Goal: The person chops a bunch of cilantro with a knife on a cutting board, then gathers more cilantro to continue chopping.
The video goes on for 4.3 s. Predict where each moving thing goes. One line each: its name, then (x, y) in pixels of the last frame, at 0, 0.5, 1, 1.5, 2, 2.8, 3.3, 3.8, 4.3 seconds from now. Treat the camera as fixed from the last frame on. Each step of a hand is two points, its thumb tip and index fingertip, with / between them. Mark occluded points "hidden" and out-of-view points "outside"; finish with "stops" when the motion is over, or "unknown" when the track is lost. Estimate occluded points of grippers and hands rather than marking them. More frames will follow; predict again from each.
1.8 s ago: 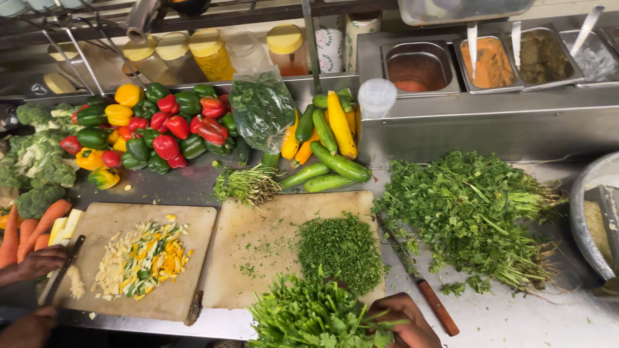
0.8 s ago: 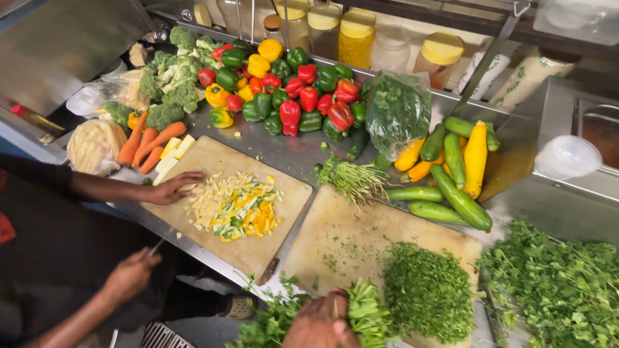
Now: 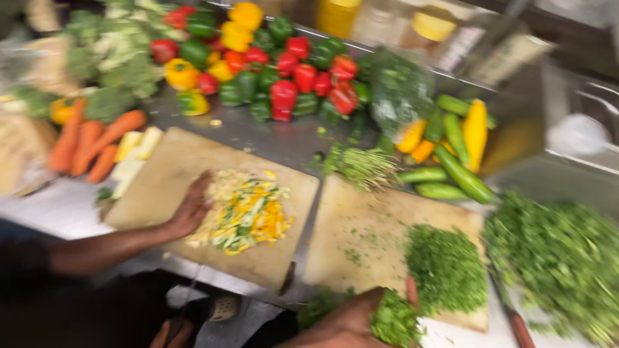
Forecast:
trimmed bunch of cilantro: (363, 317) (335, 257) (342, 258) (338, 264) (332, 266) (340, 262) (334, 259) (335, 259) (327, 261)
left hand: (402, 338)/(398, 290) (393, 294)/(396, 257) (393, 273)/(397, 262) (382, 293)/(388, 282) (382, 300)/(391, 285) (384, 293)/(390, 276) (380, 293)/(384, 279) (379, 291)/(382, 278) (373, 288)/(381, 276)
right hand: (362, 322)/(408, 284) (362, 321)/(422, 296) (402, 293)/(412, 271) (405, 293)/(403, 269) (369, 261)/(368, 253) (428, 126)/(427, 120) (341, 187)/(341, 185) (364, 146)/(360, 145) (453, 163)/(450, 165)

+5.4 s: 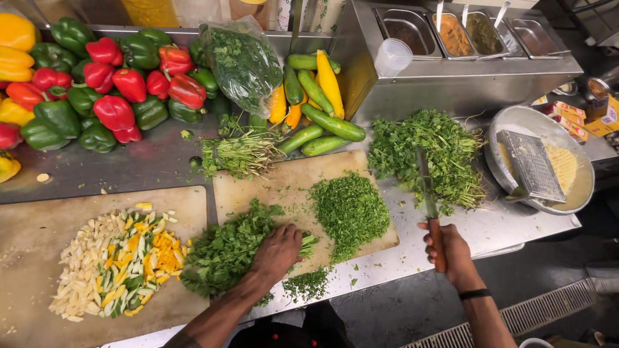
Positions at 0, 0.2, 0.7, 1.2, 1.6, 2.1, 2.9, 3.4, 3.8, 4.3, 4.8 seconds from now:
trimmed bunch of cilantro: (237, 251) (240, 251) (244, 249) (247, 249) (242, 252) (249, 255) (243, 254) stops
knife with wooden handle: (431, 208) (434, 213) (422, 239) (384, 229) (312, 210) (332, 224) (316, 253) (324, 275) (323, 276) (306, 254) (320, 273)
left hand: (303, 262)/(293, 237) (306, 262)/(296, 236) (308, 262)/(297, 237) (309, 261)/(300, 237) (304, 261)/(297, 234) (305, 260)/(301, 249) (299, 270)/(300, 259) stops
right hand: (430, 225)/(421, 228) (434, 224)/(419, 232) (434, 250)/(428, 260) (384, 263)/(375, 268) (306, 236)/(311, 236) (332, 257)/(335, 256) (328, 299)/(332, 284) (338, 312)/(331, 296) (333, 311)/(327, 296) (316, 295)/(320, 280) (324, 313)/(323, 298)

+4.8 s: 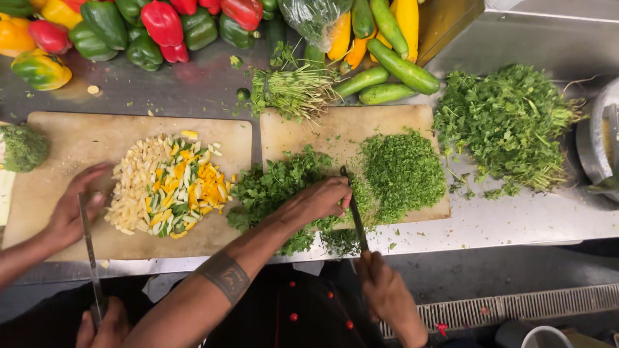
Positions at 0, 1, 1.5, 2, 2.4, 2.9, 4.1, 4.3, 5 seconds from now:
trimmed bunch of cilantro: (282, 191) (280, 195) (277, 195) (277, 193) (281, 195) (291, 196) (306, 202) (304, 201) (302, 197)
knife with wooden handle: (358, 224) (337, 201) (349, 219) (336, 214) (338, 203) (348, 218) (374, 228) (357, 216) (367, 240)
left hand: (341, 214)/(342, 207) (328, 208)/(332, 207) (326, 210)/(330, 206) (328, 209)/(333, 205) (329, 222)/(323, 189) (321, 212)/(330, 198) (345, 211)/(351, 215) (346, 210)/(353, 212) (342, 205)/(348, 209)
right hand: (356, 264)/(358, 249) (344, 248)/(354, 232) (354, 263)/(357, 251) (336, 261)/(347, 242) (333, 248)/(343, 243) (349, 260)/(355, 255) (377, 272)/(395, 257) (357, 264)/(372, 250) (374, 286)/(371, 273)

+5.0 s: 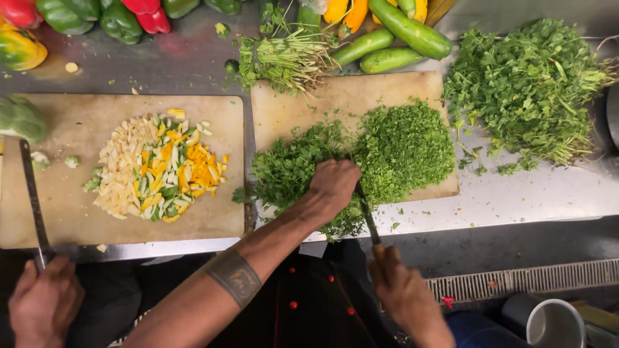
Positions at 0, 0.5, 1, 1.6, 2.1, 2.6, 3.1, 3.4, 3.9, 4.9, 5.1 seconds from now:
trimmed bunch of cilantro: (298, 171) (296, 173) (295, 175) (294, 166) (284, 171) (292, 170) (294, 174) (289, 166) (302, 155) (285, 179) (284, 172)
knife with wooden handle: (368, 215) (349, 187) (354, 183) (346, 177) (377, 184) (377, 191) (374, 184) (378, 184) (389, 194) (354, 188) (353, 207)
left hand: (341, 178)/(348, 182) (340, 181)/(347, 182) (345, 184)/(347, 187) (347, 180)/(347, 179) (326, 188)/(334, 164) (331, 192)/(338, 175) (329, 201)/(335, 182) (327, 166)/(338, 163) (327, 158)/(365, 136) (325, 177)/(334, 173) (326, 175)/(334, 175)
right hand: (375, 261)/(371, 248) (354, 244)/(357, 228) (359, 243)/(365, 230) (342, 227)/(350, 218) (368, 231)/(377, 231) (374, 241)/(381, 239) (372, 235)/(380, 230) (373, 235)/(381, 229) (381, 240)/(388, 232) (360, 244)/(372, 224) (360, 255)/(366, 234)

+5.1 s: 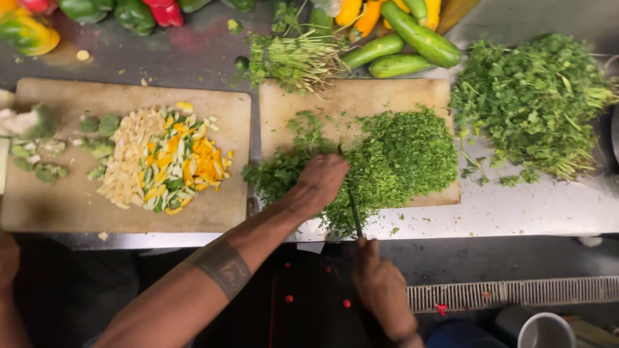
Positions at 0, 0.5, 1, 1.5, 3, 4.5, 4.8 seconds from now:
trimmed bunch of cilantro: (288, 169) (288, 170) (286, 173) (287, 177) (310, 168) (303, 180) (302, 174)
knife with wooden handle: (353, 208) (343, 173) (353, 213) (340, 186) (372, 176) (362, 197) (360, 188)
left hand: (329, 174)/(337, 175) (329, 176)/(338, 176) (328, 176)/(337, 176) (331, 179)/(337, 180) (341, 202)/(355, 184) (342, 184)/(350, 189) (346, 183)/(352, 183)
right hand: (358, 255)/(365, 235) (350, 232)/(360, 214) (360, 255)/(358, 242) (339, 240)/(346, 231) (365, 226)/(375, 222) (360, 250)/(365, 236) (357, 242)/(361, 230)

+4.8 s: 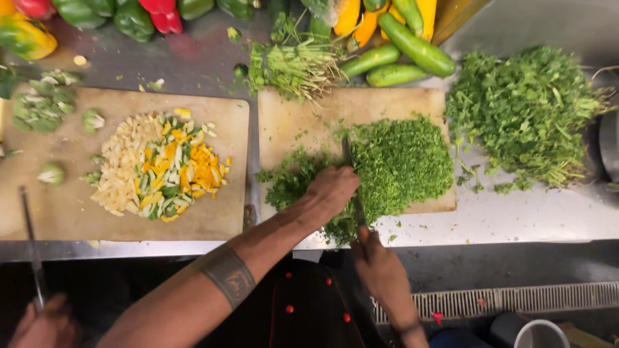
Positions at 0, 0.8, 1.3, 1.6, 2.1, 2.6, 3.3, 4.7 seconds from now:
trimmed bunch of cilantro: (298, 181) (296, 181) (308, 174) (306, 187) (295, 194) (293, 195) (293, 190) (292, 188)
knife with wooden handle: (355, 195) (353, 191) (393, 193) (377, 191) (360, 227) (347, 210) (347, 207) (341, 204)
left hand: (341, 190)/(347, 190) (336, 177)/(338, 176) (345, 194)/(349, 187) (332, 217)/(344, 198) (331, 199)/(341, 193) (333, 198)/(344, 191) (332, 194)/(345, 184) (330, 195)/(335, 192)
right hand: (352, 250)/(355, 238) (351, 234)/(358, 232) (378, 237)/(384, 242) (371, 240)/(379, 239) (359, 270)/(372, 255) (356, 261)/(354, 245) (344, 257)/(347, 242) (335, 249)/(341, 237)

